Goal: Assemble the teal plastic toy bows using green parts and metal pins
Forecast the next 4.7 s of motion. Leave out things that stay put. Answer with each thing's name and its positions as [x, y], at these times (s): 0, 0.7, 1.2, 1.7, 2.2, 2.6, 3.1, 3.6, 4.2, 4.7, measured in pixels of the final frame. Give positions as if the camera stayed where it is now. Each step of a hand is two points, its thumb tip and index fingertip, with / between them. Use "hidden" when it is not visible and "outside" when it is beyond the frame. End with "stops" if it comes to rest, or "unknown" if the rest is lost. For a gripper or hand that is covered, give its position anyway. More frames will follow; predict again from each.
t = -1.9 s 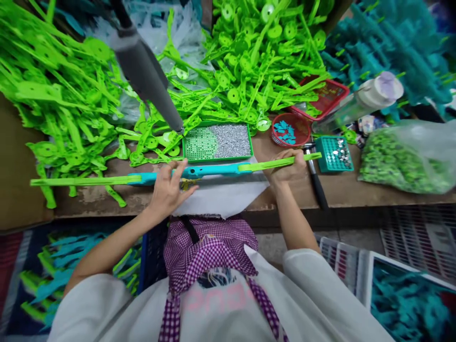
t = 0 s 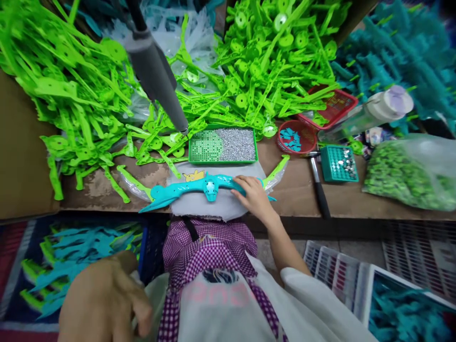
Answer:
teal toy bow with green limbs: [210, 185] [211, 186] [213, 184] [210, 183] [210, 182] [206, 180] [211, 172] [208, 183] [214, 186] [217, 186]
small hammer with black handle: [317, 183] [317, 183] [317, 183] [317, 178] [322, 186] [309, 190] [307, 180] [309, 188] [299, 190] [302, 194]
right hand: [233, 190]/[231, 180] [226, 188]/[226, 174] [258, 175]/[256, 164] [313, 180]/[316, 179] [323, 183]/[317, 189] [312, 183]/[301, 189] [318, 173]/[303, 177] [302, 190]/[296, 194] [299, 195]/[299, 192] [312, 124]/[308, 124]

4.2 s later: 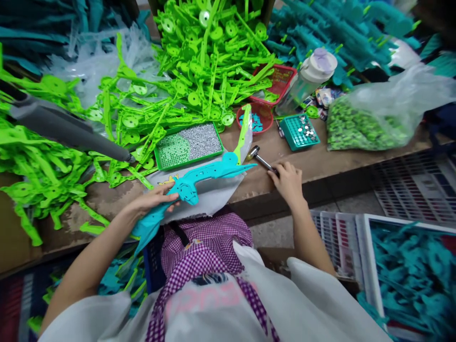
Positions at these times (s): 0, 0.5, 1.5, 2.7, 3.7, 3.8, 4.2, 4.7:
teal toy bow with green limbs: [185, 188] [190, 187] [192, 187] [187, 190] [187, 196] [188, 198] [188, 196] [198, 180]
small hammer with black handle: [269, 168] [272, 171] [272, 171] [272, 171] [257, 192] [251, 198] [263, 190] [254, 190]
left hand: [182, 196]/[182, 196] [187, 193]/[189, 195] [187, 194]/[191, 193] [185, 199]/[189, 187] [176, 209]/[193, 195] [176, 209]/[194, 196] [176, 208]/[193, 196] [190, 189]/[205, 175]
right hand: [271, 173]/[271, 170] [262, 106]/[260, 107] [272, 84]/[264, 82] [271, 159]/[272, 156] [252, 192]/[249, 193] [247, 193]/[246, 196] [261, 184]/[258, 186] [250, 187]/[250, 192]

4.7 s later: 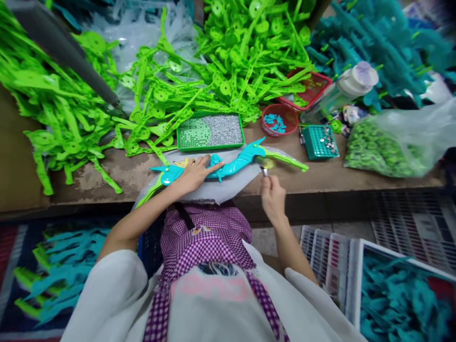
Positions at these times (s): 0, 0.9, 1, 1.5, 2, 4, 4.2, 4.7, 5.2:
teal toy bow with green limbs: [214, 166] [215, 174] [214, 173] [212, 176] [206, 176] [199, 162] [196, 161] [195, 158] [193, 151]
small hammer with black handle: [269, 185] [195, 197] [197, 189] [177, 193] [216, 200] [271, 182] stops
left hand: [204, 173]/[221, 163] [144, 202]/[140, 212] [145, 203]/[140, 213] [145, 200]/[142, 210] [138, 211]/[131, 205] [46, 157]/[29, 153] [126, 202]/[118, 184] [116, 192]/[115, 183] [113, 179]/[111, 171]
right hand: [266, 181]/[264, 187] [189, 193]/[194, 195] [188, 190]/[193, 190] [170, 192]/[179, 190] [210, 204]/[217, 202] [205, 152]/[210, 157] [205, 154]/[213, 158] [226, 131]/[229, 135] [241, 142]/[235, 134]

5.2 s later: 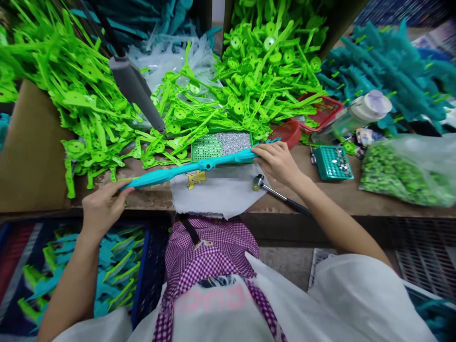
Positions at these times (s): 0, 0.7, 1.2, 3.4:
teal toy bow with green limbs: [207, 164] [199, 181] [187, 189] [189, 206]
left hand: [132, 187]/[131, 179] [149, 190]/[148, 185] [193, 233]/[190, 206] [199, 206]/[197, 202]
right hand: [253, 158]/[248, 150] [250, 181]/[245, 173] [246, 207]/[238, 204] [259, 154]/[259, 149]

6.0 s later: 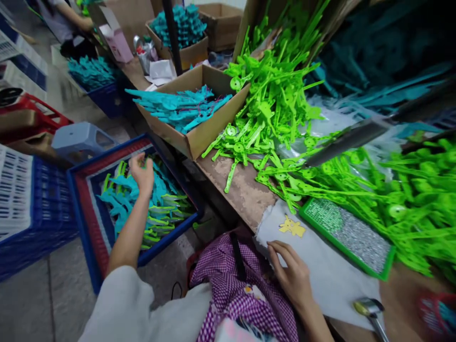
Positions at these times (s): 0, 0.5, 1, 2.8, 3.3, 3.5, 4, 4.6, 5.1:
teal bow half-shell with wires: hidden [205, 95] [219, 151] [289, 237] [339, 250] [344, 280] [389, 217] [381, 214] [387, 216]
left hand: [154, 153]/[150, 150] [204, 109]/[199, 100] [203, 199]/[201, 190] unknown
right hand: [269, 248]/[265, 243] [291, 260]/[285, 256] [256, 194]/[247, 177] [267, 270]/[265, 271] [302, 276]/[295, 272] [303, 287]/[299, 287] [455, 317]/[433, 301] outside outside

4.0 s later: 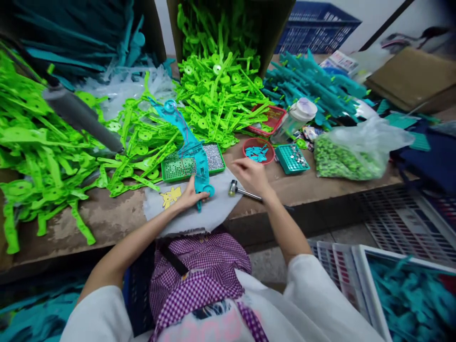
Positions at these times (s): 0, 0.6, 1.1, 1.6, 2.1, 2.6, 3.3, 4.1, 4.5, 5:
right hand: [234, 170]/[230, 170] [292, 157]/[293, 155] [296, 154]/[294, 151] [269, 151]/[269, 153] [204, 173]/[200, 171] [200, 172]/[200, 173] [297, 157]/[297, 160] [203, 171]/[204, 170] [201, 174]/[200, 176] [198, 177]/[198, 169]

